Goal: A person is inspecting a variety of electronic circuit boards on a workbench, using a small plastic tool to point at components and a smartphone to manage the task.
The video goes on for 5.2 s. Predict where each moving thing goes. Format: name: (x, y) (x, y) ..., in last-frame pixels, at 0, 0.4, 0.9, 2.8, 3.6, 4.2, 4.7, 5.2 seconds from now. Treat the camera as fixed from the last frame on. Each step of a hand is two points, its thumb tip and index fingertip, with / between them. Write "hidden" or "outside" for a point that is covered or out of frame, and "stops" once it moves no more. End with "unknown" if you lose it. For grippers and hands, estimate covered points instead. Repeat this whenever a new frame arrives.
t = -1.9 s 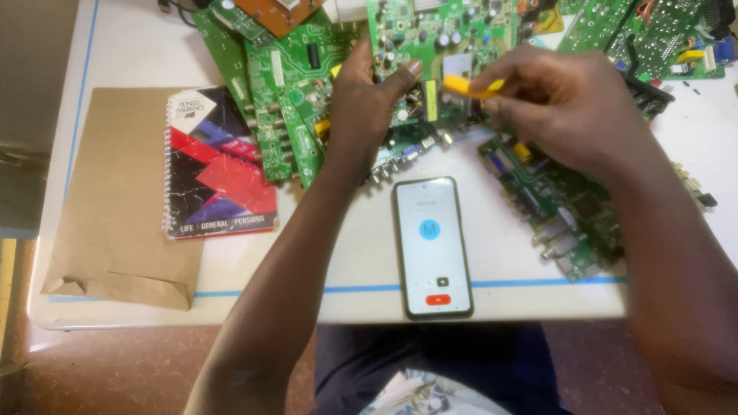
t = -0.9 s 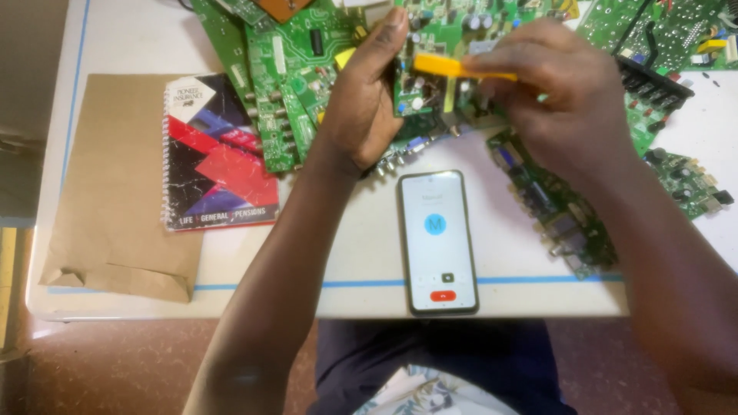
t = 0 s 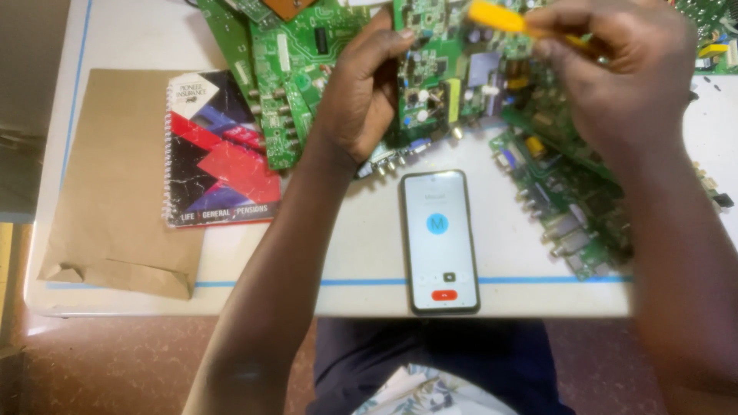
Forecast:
yellow toothbrush: (533, 28) (531, 41) (526, 25) hidden (450, 38) (451, 80) (444, 105) (448, 111)
green circuit board with silver heatsink: (461, 29) (462, 33) (470, 32) (495, 30) (464, 18) (443, 18) (442, 26) (447, 31)
left hand: (416, 37)/(412, 22) (412, 38)/(405, 38) (432, 40)/(438, 5) (439, 42)/(447, 37) (382, 19)/(394, 20) (356, 17)/(349, 1) (359, 19)/(353, 0) (361, 22)/(349, 9)
right hand: (534, 37)/(536, 25) (540, 46)/(541, 22) (529, 30)/(541, 10) unknown

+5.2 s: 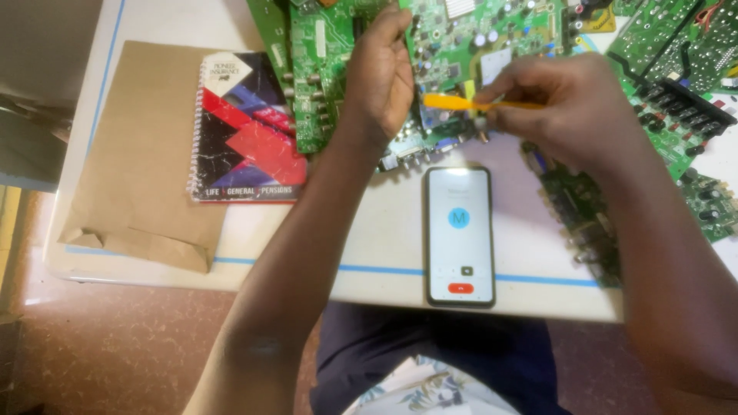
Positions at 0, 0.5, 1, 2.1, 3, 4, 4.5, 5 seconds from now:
yellow toothbrush: (484, 106) (485, 123) (555, 76) (582, 22) outside hidden hidden (625, 77)
green circuit board with silver heatsink: (487, 29) (486, 27) (468, 16) (468, 19) (491, 15) (537, 30) (562, 9) (545, 3)
left hand: (406, 12)/(389, 1) (409, 13)/(393, 2) (395, 11)/(381, 21) (397, 8)/outside (421, 6)/outside outside (457, 34)/outside (468, 31)/outside
right hand: (489, 117)/(479, 107) (490, 113)/(480, 106) (556, 89)/(554, 72) (587, 38)/(588, 23) outside outside/(670, 27) outside/(668, 12) outside

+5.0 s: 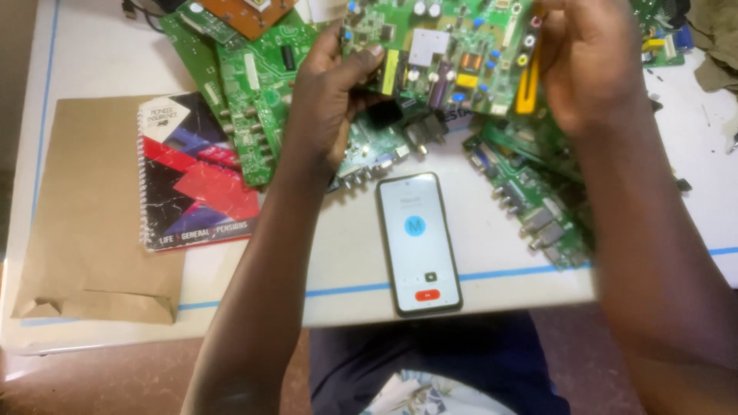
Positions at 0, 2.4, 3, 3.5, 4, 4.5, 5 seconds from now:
yellow toothbrush: (529, 75) outside (493, 17) (498, 4) outside outside hidden
green circuit board with silver heatsink: (444, 17) (409, 24) (400, 64) (382, 65) (412, 29) outside outside
brown board with digit display: (251, 10) (251, 10) (251, 10) (251, 10) (258, 24) (264, 35) (210, 46)
left hand: (377, 53)/(355, 16) (351, 49)/(317, 6) (378, 56)/(385, 34) (368, 46)/(380, 37) outside/(294, 6) (258, 48)/(235, 13) (190, 52)/(162, 22)
right hand: outside (520, 6)/outside (492, 31)/(493, 6) (494, 28)/(488, 8) (517, 2)/outside outside outside

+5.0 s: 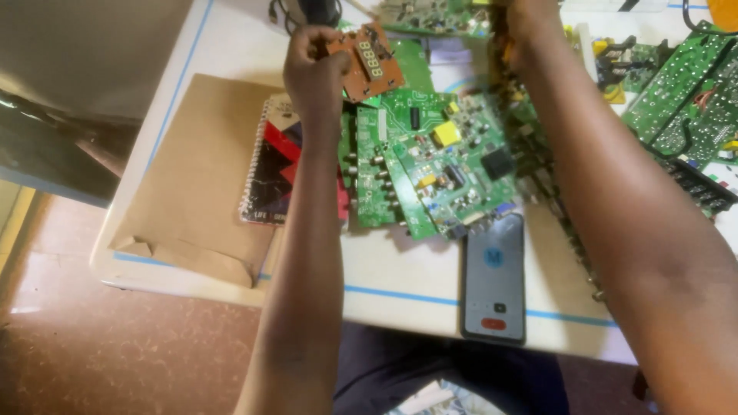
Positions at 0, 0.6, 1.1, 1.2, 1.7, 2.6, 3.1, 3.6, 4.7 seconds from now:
yellow toothbrush: hidden hidden (488, 47) (497, 56) (552, 95) (589, 79) (589, 86) (578, 76) (529, 148)
green circuit board with silver heatsink: (438, 12) (452, 24) stops
brown board with digit display: (366, 62) (382, 55) (412, 52) (433, 56) (501, 109) (504, 99) (525, 94) (533, 105) (423, 84)
left hand: (346, 63)/(336, 36) (350, 58)/(341, 21) (381, 56)/(373, 29) (402, 58)/(395, 29) (465, 109)/(470, 82) (465, 88)/(470, 75) (478, 94)/(481, 82) (499, 106)/(502, 101) (390, 71)/(385, 64)
right hand: (536, 0)/outside (511, 18)/(505, 26) (472, 63)/(459, 56) (469, 72)/(460, 67) (528, 108)/(521, 127) (567, 81)/(568, 90) (564, 95)/(559, 96) (564, 83)/(558, 92) (509, 173)/(515, 132)

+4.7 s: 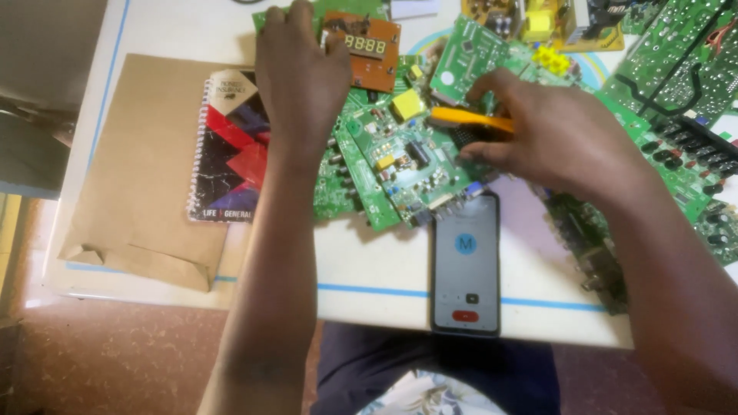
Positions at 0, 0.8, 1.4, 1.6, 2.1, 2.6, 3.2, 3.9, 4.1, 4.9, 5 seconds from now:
yellow toothbrush: (490, 121) (514, 85) (533, 55) (583, 23) outside (568, 15) (589, 28) (583, 31) (618, 4) (598, 32) (601, 29)
brown board with digit display: (361, 51) (344, 37) stops
green circuit board with black heatsink and yellow transformer: (427, 138) (550, 47) (465, 52) (461, 55) (464, 62) (454, 60) (453, 65) (458, 66) stops
left hand: (326, 38)/(317, 30) (417, 46)/(427, 32) (415, 36)/(417, 36) (410, 41)/(420, 34) (408, 56)/(394, 71) (397, 58)/(387, 74) (393, 60)/(385, 77) (399, 61)/(390, 79) stops
right hand: (466, 153)/(474, 102) (545, 87)/(540, 76) (516, 62)/(528, 35) (565, 24)/(579, 9) (578, 8)/outside (571, 17)/outside (582, 37)/(594, 10) (582, 30)/(585, 12) (604, 11)/outside (586, 38)/(589, 20) (595, 39)/(597, 21)

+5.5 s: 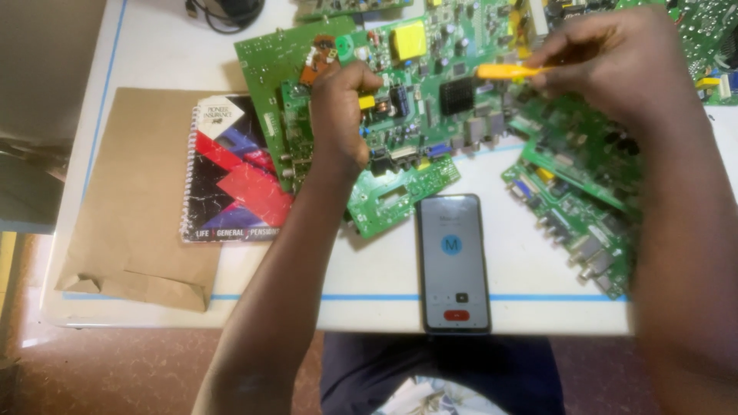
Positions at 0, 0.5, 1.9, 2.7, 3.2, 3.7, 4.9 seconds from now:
yellow toothbrush: (536, 71) (534, 75) (533, 90) (517, 105) (537, 96) (543, 100) (541, 88)
right hand: (527, 87)/(531, 62) (527, 91)/(532, 68) (530, 103)/(524, 83) (515, 111)/(504, 98) (539, 107)/(528, 88) (542, 110)/(533, 88) (542, 101)/(532, 74)

